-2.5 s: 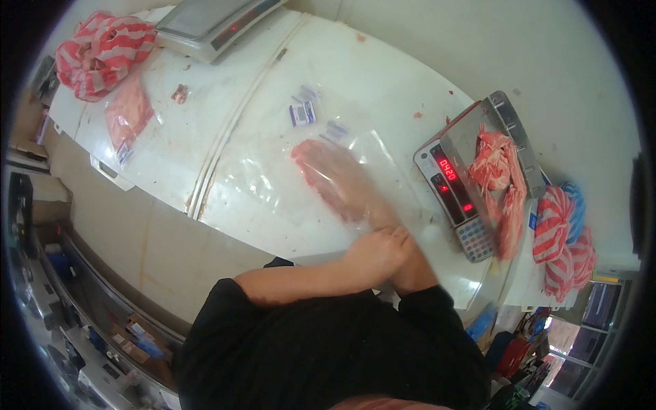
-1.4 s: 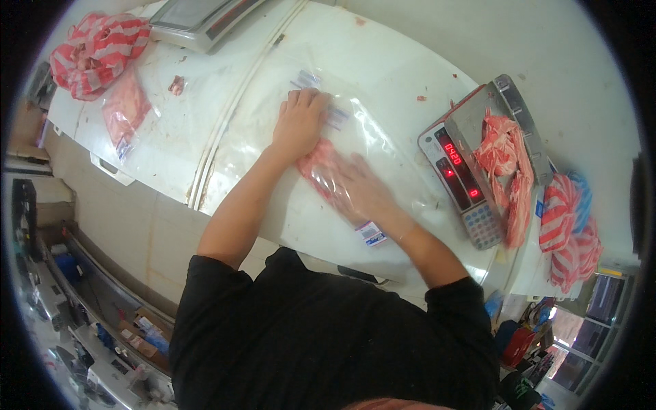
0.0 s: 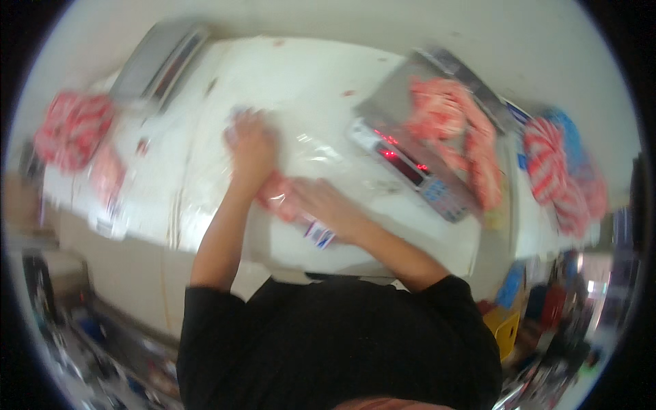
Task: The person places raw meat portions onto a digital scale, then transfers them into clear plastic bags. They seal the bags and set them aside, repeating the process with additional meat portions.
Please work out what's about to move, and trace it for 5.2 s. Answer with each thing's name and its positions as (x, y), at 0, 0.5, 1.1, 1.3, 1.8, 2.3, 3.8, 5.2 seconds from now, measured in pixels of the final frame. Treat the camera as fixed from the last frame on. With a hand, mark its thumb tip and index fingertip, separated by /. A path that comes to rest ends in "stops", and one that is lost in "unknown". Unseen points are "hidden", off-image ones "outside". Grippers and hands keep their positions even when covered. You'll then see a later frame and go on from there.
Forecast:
raw meat slices: (484, 169) (480, 160) (475, 154) (477, 159) (486, 170) (511, 159) (366, 171) (322, 195)
bunch of raw meat slices: hidden hidden hidden hidden hidden hidden (379, 206) (339, 223)
left hand: (271, 134)/(256, 112) (266, 137)/(245, 116) (279, 146)/(257, 122) (285, 150)/(264, 124) (304, 153)/(287, 125) (366, 165)/(355, 128) (357, 158)/(365, 135) (328, 225)/(325, 197)
right hand: (314, 221)/(295, 193) (476, 166)/(491, 153) (472, 164)/(487, 151) (476, 163)/(487, 147) (492, 162)/(490, 151) (521, 159)/(512, 146) (373, 200)/(391, 167) (351, 215)/(332, 194)

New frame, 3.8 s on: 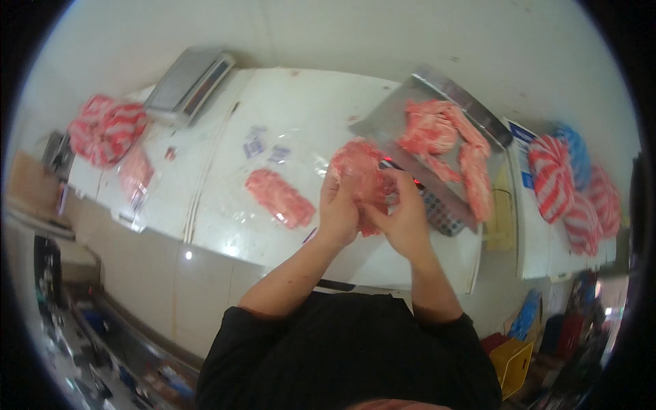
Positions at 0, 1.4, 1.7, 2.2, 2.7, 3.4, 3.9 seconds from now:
clear plastic bag with label: (287, 187) (302, 194) (298, 187) (290, 184) (289, 183) (293, 187) (293, 189)
raw meat slices: (361, 179) (326, 205) (317, 199) (290, 192) (285, 187) stops
bunch of raw meat slices: (371, 210) (338, 229) (344, 235) (345, 242) (345, 240) (349, 239) (349, 236)
left hand: (350, 165)/(360, 148) (328, 231)/(326, 204) (336, 237)/(335, 214) (334, 241)/(338, 218) (336, 239)/(341, 210) (345, 239)/(342, 219) (344, 233)/(340, 214)
right hand: (366, 206)/(383, 177) (351, 225)/(337, 207) (337, 219)/(334, 202) (307, 197)/(306, 181) (280, 201)/(267, 176) (312, 220)/(301, 192) (311, 225)/(296, 202)

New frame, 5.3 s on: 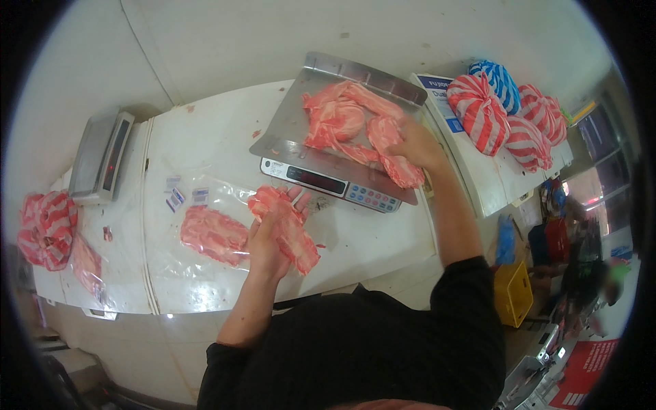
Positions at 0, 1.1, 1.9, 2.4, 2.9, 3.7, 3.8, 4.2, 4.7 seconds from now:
bunch of raw meat slices: (287, 225) (299, 223) (390, 168) (345, 147) (296, 181) (252, 229) (245, 230) (215, 228) (203, 232)
small raw meat slice: (392, 143) (411, 148) (451, 163) (357, 147) (307, 178) (278, 217) (285, 211) (227, 206) (204, 207)
left hand: (274, 203)/(283, 188) (298, 202)/(301, 184) (396, 157)/(404, 152) (323, 124)/(347, 116) (261, 166)/(292, 144) (222, 206)/(231, 186) (212, 207)/(221, 186) (184, 208)/(197, 183) (176, 213)/(195, 194)
right hand: (389, 149)/(398, 121) (412, 127)/(401, 112) (470, 140)/(463, 138) (357, 163)/(360, 128) (296, 202)/(299, 147) (270, 195)/(259, 186) (275, 181)/(264, 175) (212, 191)/(216, 173) (189, 198)/(189, 177)

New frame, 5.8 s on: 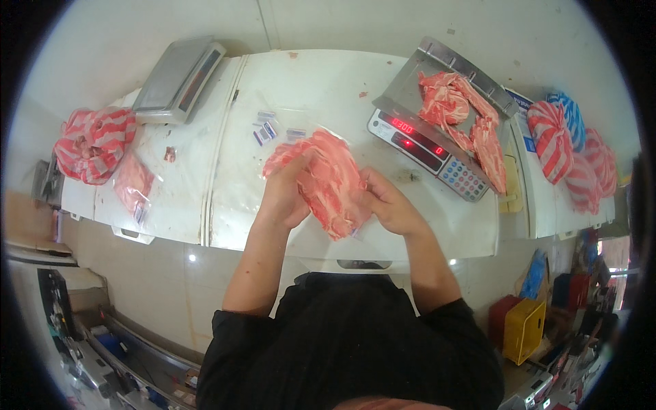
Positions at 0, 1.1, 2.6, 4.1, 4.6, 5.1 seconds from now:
clear plastic bag with label: (297, 146) (297, 146) (320, 173) (327, 173) (318, 164) (309, 163)
bunch of raw meat slices: (331, 184) (384, 218) (422, 238) (321, 145) (329, 155) (329, 149)
small raw meat slice: (341, 174) (385, 209) (416, 234) (335, 159) (342, 168) hidden
left hand: (306, 150)/(322, 145) (354, 184)/(358, 176) (352, 213)/(351, 209) (306, 161)/(298, 138) (318, 170)/(308, 139) (351, 197)/(349, 159)
right hand: (352, 194)/(351, 190) (393, 233)/(380, 217) (442, 229)/(412, 220) (339, 176)/(339, 161) (357, 166)/(352, 169) (412, 205)/(409, 197)

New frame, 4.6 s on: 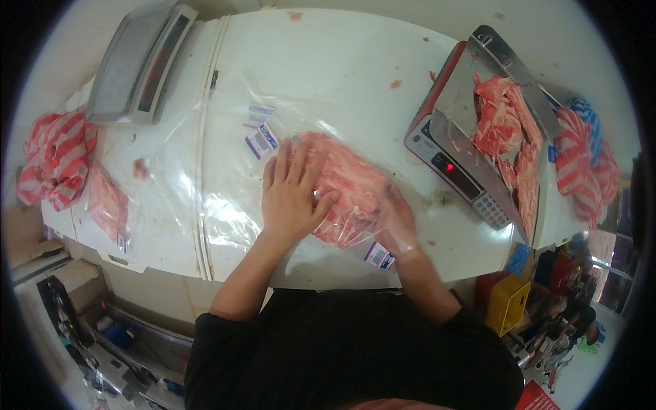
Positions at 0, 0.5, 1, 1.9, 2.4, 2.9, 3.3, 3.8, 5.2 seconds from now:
clear plastic bag with label: (338, 190) (327, 187) (342, 198) (346, 204) stops
long raw meat slice: (527, 190) (527, 190) (527, 190) (527, 190) (527, 190) (521, 179) (551, 201) (554, 199) (532, 148)
round raw meat slice: (502, 131) (502, 131) (502, 131) (502, 131) (502, 131) (502, 131) (502, 131) (502, 131) (559, 123)
left hand: (335, 191)/(322, 149) (374, 223)/(374, 175) (341, 177)/(327, 131) (302, 176)/(288, 139) (266, 220)/(261, 194) (354, 259)/(362, 238) (340, 256)/(345, 235) (415, 254)/(433, 231) (384, 262)/(381, 235)
right hand: (382, 183)/(372, 176) (440, 237)/(437, 224) (431, 231)/(439, 208) (301, 242)/(300, 215) (486, 208)/(499, 179) (517, 175)/(527, 157) (553, 197)/(554, 172) (556, 200)/(557, 167) (567, 120)/(558, 100)

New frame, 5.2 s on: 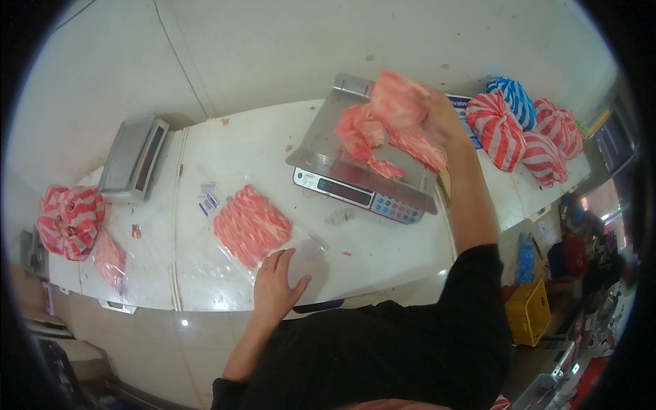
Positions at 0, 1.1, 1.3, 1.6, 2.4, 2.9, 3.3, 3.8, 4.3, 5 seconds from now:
clear plastic bag with label: (258, 231) (249, 232) (245, 232) (242, 229) (245, 225) (244, 225) (244, 223) (245, 226) (245, 222) (240, 215)
round raw meat slice: (398, 100) (303, 288) (307, 287) (280, 252) (239, 222) (225, 222) stops
folded raw meat slices: (360, 130) (360, 130) (360, 130) (360, 130) (360, 130) (360, 130) (360, 130) (360, 130) (366, 120) (377, 132)
left hand: (306, 278)/(293, 253) (282, 273)/(280, 266) (286, 280)/(284, 270) (291, 286)/(290, 272) (302, 281)/(303, 263) (299, 287)/(300, 266) (296, 276)/(298, 265) (294, 274)/(290, 271) (288, 265)/(282, 257) (285, 246)/(281, 239)
right hand: (411, 94)/(402, 86) (310, 290)/(305, 278) (313, 289)/(308, 276) (304, 261)/(289, 255) (251, 222)/(246, 218) (248, 236)/(256, 211) (243, 231)/(244, 209) (342, 177)/(346, 157) (370, 104)/(372, 98) (375, 116)/(377, 105)

